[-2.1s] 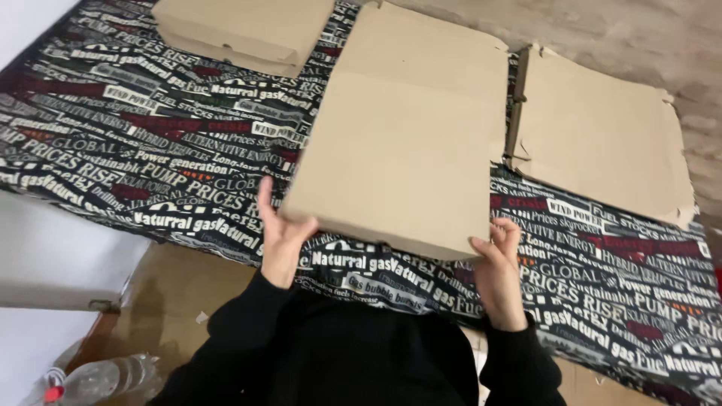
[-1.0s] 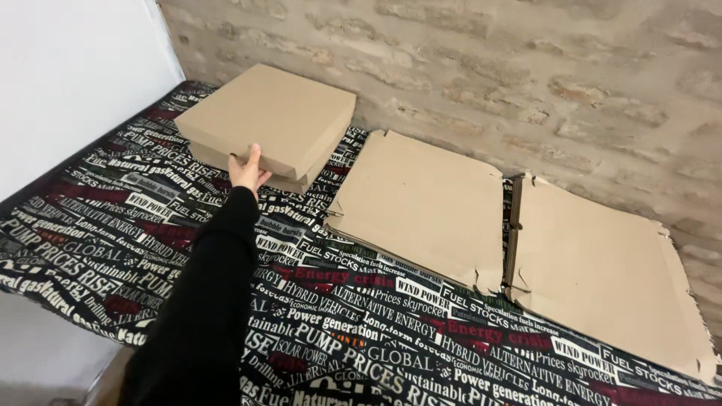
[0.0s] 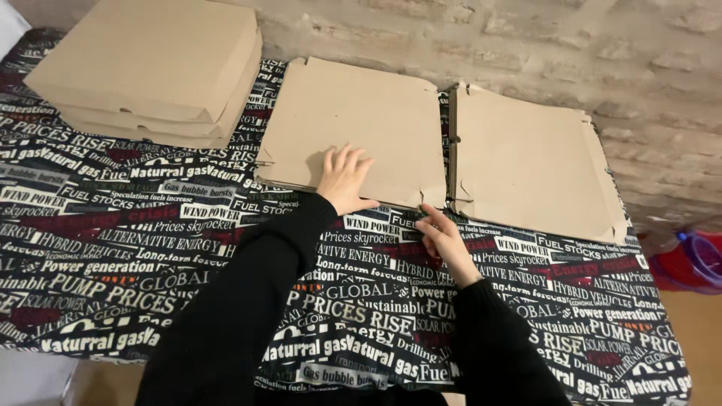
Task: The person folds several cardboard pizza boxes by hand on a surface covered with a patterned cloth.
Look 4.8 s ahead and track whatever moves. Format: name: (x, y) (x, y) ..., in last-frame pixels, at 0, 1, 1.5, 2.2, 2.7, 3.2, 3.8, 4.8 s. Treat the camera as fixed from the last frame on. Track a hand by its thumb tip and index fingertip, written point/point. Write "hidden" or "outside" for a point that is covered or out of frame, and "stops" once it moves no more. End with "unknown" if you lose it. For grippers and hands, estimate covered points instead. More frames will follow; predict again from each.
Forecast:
cardboard pizza box base: (355, 130) (350, 122) outside (419, 190) (383, 237) (391, 240) (378, 250) (409, 294)
left hand: (375, 204)/(372, 159) (365, 190)/(370, 165) (226, 64)/(235, 46) (336, 223)/(323, 197) (310, 305)/(314, 296) (336, 294)/(332, 294) (297, 313)/(295, 311) (312, 322)/(315, 322)
right hand: (417, 222)/(421, 204) (417, 192)/(418, 171) (420, 211)/(441, 169) (400, 298)/(384, 289) (374, 295)/(379, 298) (369, 300)/(374, 304) (466, 264)/(480, 245) (383, 327)/(381, 325)

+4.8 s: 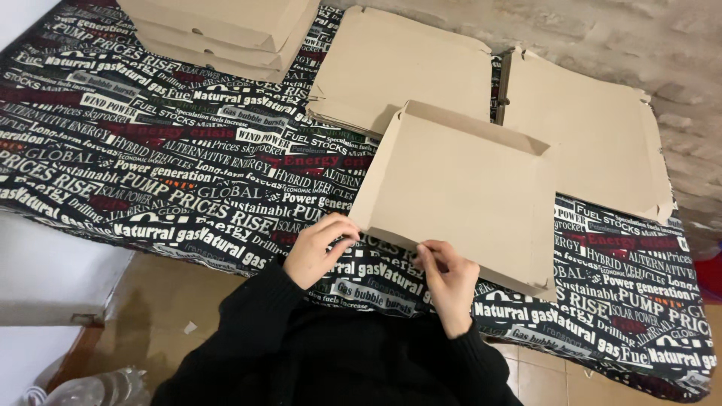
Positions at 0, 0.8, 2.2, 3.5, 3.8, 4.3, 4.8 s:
cardboard pizza box base: (460, 197) (445, 196) (428, 171) (421, 185) (427, 179) (450, 184) (438, 172)
left hand: (354, 240)/(357, 239) (347, 225)/(348, 227) (352, 246)/(349, 244) (355, 254)/(350, 241) (332, 234)/(328, 240) (375, 198)/(379, 203) (361, 237)/(357, 239)
right hand: (421, 250)/(418, 248) (532, 264)/(524, 236) (402, 244)/(404, 245) (487, 245)/(482, 244) (536, 240)/(504, 222) (428, 264)/(428, 261) (409, 247)/(406, 245)

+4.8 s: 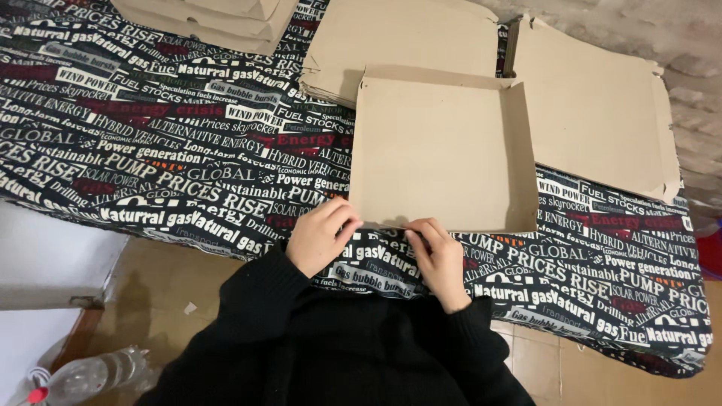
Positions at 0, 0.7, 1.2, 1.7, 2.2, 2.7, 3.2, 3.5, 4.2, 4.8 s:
cardboard pizza box base: (440, 153) (443, 157) (415, 34) (404, 22) stops
cardboard pizza box lid: (592, 107) (592, 107) (592, 107) (592, 107) (592, 107) (592, 107) (596, 106) (596, 100) (704, 71) (455, 181)
left hand: (359, 222)/(355, 224) (377, 231)/(371, 215) (344, 85)/(340, 79) (340, 75)/(327, 22) (352, 191)/(341, 131) (335, 188)/(316, 147) (334, 187)/(319, 151) (333, 190)/(320, 155) (346, 201)/(341, 165) (353, 244)/(353, 253)
right hand: (409, 232)/(405, 230) (423, 232)/(421, 228) (511, 200)/(517, 187) (507, 152)/(515, 141) (517, 151)/(519, 146) (508, 157)/(514, 143) (533, 150)/(538, 129) (592, 153)/(597, 145) (658, 216)/(661, 206) (470, 287)/(559, 272)

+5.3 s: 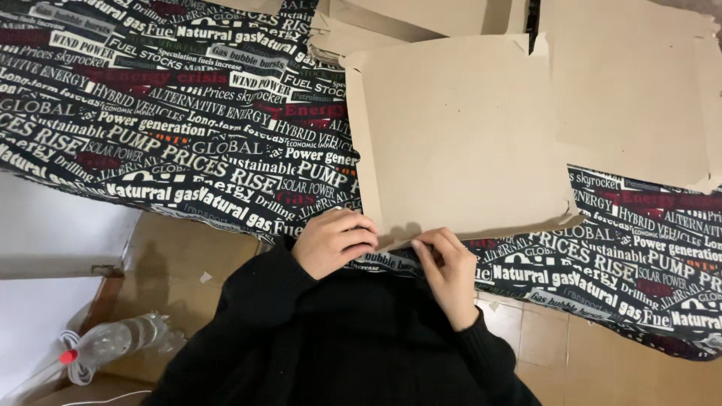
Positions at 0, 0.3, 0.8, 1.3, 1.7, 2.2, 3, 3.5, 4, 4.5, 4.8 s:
cardboard pizza box lid: (457, 138) (460, 137) (462, 130) (464, 131) (458, 128) (457, 157) (485, 139) (462, 139) (462, 137) (464, 141) (473, 149)
left hand: (377, 243)/(374, 243) (385, 251)/(380, 245) (391, 231)/(379, 231) (380, 215)/(373, 228) (344, 193)/(346, 206) (332, 194)/(332, 189) (401, 221)/(403, 217) (360, 224)/(362, 225) (358, 224)/(356, 226) (362, 206)/(355, 209) (368, 206)/(361, 208)
right hand: (415, 242)/(414, 244) (414, 236)/(414, 244) (455, 247)/(465, 232) (562, 207)/(573, 205) (550, 222)/(552, 214) (524, 269)/(516, 262) (418, 247)/(418, 241) (418, 223)/(420, 222) (417, 217)/(421, 221) (404, 226)/(408, 228) (401, 226)/(403, 228)

